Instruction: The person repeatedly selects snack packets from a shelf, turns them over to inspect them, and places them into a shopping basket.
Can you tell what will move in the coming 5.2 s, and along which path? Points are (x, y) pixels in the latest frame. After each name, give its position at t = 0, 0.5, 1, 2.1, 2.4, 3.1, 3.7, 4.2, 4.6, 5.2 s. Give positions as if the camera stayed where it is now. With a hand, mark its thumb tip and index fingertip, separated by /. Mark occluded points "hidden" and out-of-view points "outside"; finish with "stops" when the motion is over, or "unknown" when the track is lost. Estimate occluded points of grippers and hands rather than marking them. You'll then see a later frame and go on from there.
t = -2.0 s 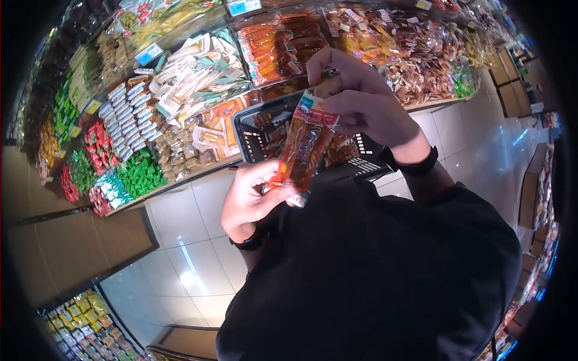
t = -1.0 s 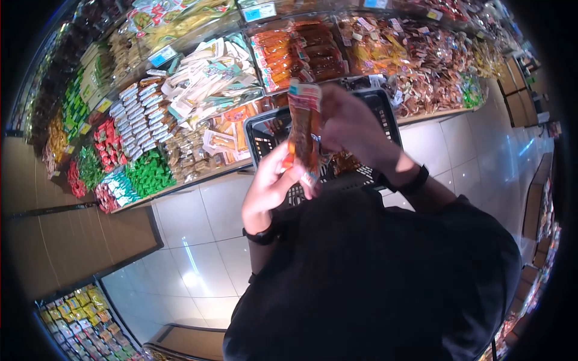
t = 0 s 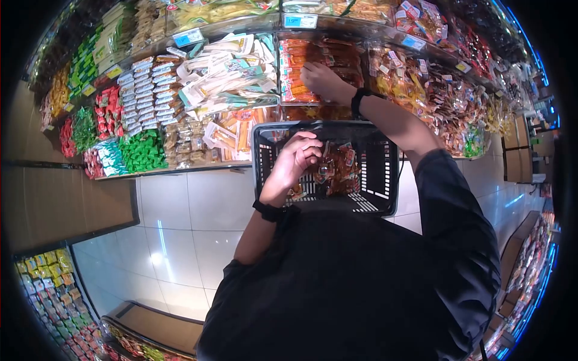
left hand: (305, 140)/(312, 136) (301, 140)/(309, 137) (305, 114)/(308, 104) (295, 95)/(299, 89) (284, 125)/(282, 123) (265, 194)/(263, 188) stops
right hand: (309, 82)/(308, 79) (311, 80)/(308, 76) (306, 76)/(303, 72) (336, 81)/(331, 76) (354, 171)/(350, 166) (328, 174)/(326, 161) (331, 182)/(342, 171) (347, 178)/(353, 165) (340, 184)/(341, 178) (359, 153)/(359, 145)

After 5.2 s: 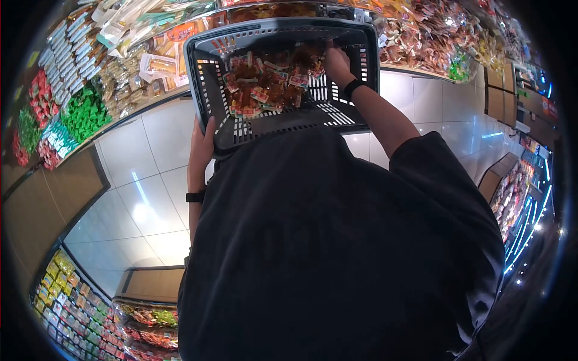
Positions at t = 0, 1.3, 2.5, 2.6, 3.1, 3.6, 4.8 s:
orange snack packet with red label: hidden hidden (270, 89) (270, 94) (274, 120) (251, 44) outside
left hand: (213, 118)/(209, 110) (213, 118)/(210, 110) (276, 163)/(279, 165) (275, 167)/(278, 168) (274, 179)/(274, 183) (275, 100)/(275, 99) (275, 15)/(256, 1)
right hand: (328, 58)/(328, 48) (286, 98)/(280, 92) (302, 21)/(243, 35) (304, 19)/(233, 32) (321, 11)/(220, 18) (263, 70)/(255, 56) outside

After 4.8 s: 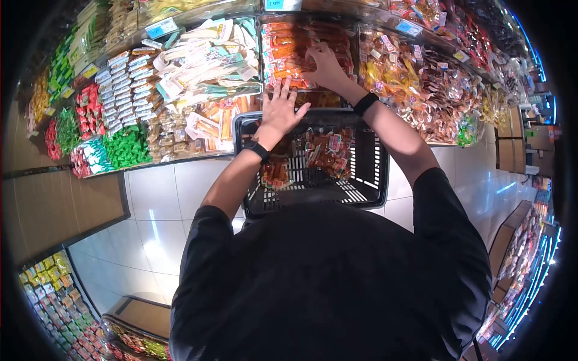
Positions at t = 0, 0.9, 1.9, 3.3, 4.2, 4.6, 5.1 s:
left hand: (308, 106)/(293, 89) (307, 105)/(293, 89) (282, 134)/(280, 127) (251, 182)/(242, 167) stops
right hand: (302, 71)/(311, 56) (292, 72)/(288, 69) (350, 152)/(348, 145) (329, 166)/(338, 148) (310, 174)/(298, 169) (286, 174)/(269, 169) (277, 169)/(265, 158)

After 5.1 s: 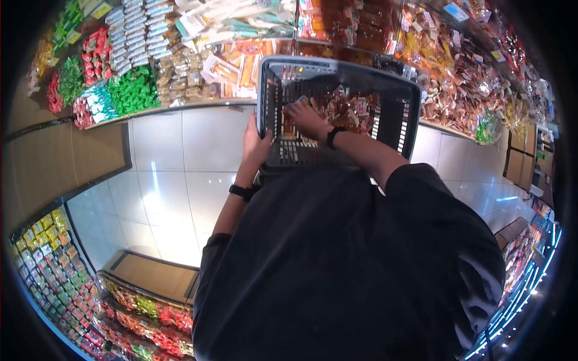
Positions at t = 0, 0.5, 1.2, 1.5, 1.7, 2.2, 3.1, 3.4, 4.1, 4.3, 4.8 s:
orange snack packet with cream and red label: hidden hidden (285, 111) (303, 80) (320, 11) outside outside outside (340, 161) (342, 151) (355, 180)
black plastic shopping basket: (336, 117) (340, 117) (343, 117) (342, 118) (342, 119) (340, 119) (340, 121) (345, 132) stops
left hand: (269, 132)/(261, 118) (270, 131)/(263, 117) (268, 133)/(263, 116) (270, 133)/(265, 117) (269, 132)/(263, 117) (268, 133)/(263, 118) (268, 133)/(263, 118) (266, 118)/(248, 100) (304, 156)/(317, 122) (327, 123)/(315, 77) (334, 182)/(351, 125)
right hand: (297, 122)/(286, 110) (289, 125)/(287, 114) (291, 123)/(292, 120) (313, 81)/(316, 87) (326, 9)/(325, 13) outside outside (344, 16)/(342, 8) (390, 154)/(407, 165) (377, 122)/(388, 118) (389, 135)/(378, 127)

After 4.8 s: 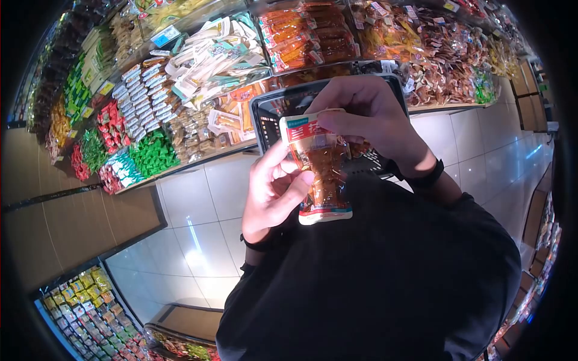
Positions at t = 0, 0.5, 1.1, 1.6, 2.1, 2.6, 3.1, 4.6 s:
orange snack packet with cream and red label: (317, 167) (315, 178) (306, 173) (303, 179) (300, 186) stops
left hand: (307, 176)/(303, 127) (307, 186)/(306, 136) (317, 191)/(314, 160) (317, 198)/(309, 162) (318, 204)/(310, 166) (313, 210)/(306, 173) (312, 213)/(302, 168) (304, 210)/(301, 161)
right hand: (323, 119)/(314, 118) (324, 135)/(312, 127) (319, 144)/(298, 99) (312, 141)/(294, 99) (309, 144)/(292, 107) (307, 157)/(299, 116) (302, 157)/(294, 116) (300, 147)/(285, 116)

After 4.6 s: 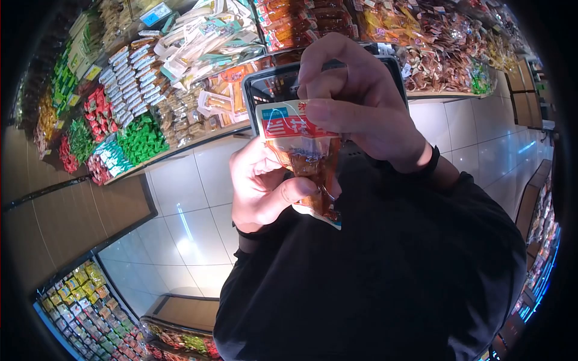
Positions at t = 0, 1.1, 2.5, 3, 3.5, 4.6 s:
orange snack packet with cream and red label: (305, 159) (303, 154) (303, 157) (302, 164) (301, 158) (276, 12)
black plastic shopping basket: (325, 119) (325, 119) (325, 119) (325, 119) (325, 119) (326, 108)
left hand: (314, 187)/(307, 133) (313, 186)/(305, 143) (314, 185)/(314, 140) (310, 196)/(314, 146) (318, 189)/(306, 131) (262, 100)/(254, 86)
right hand: (311, 113)/(294, 78) (323, 128)/(305, 88) (317, 133)/(300, 87) (315, 150)/(305, 95) (309, 126)/(300, 81) (294, 18)/(295, 9)

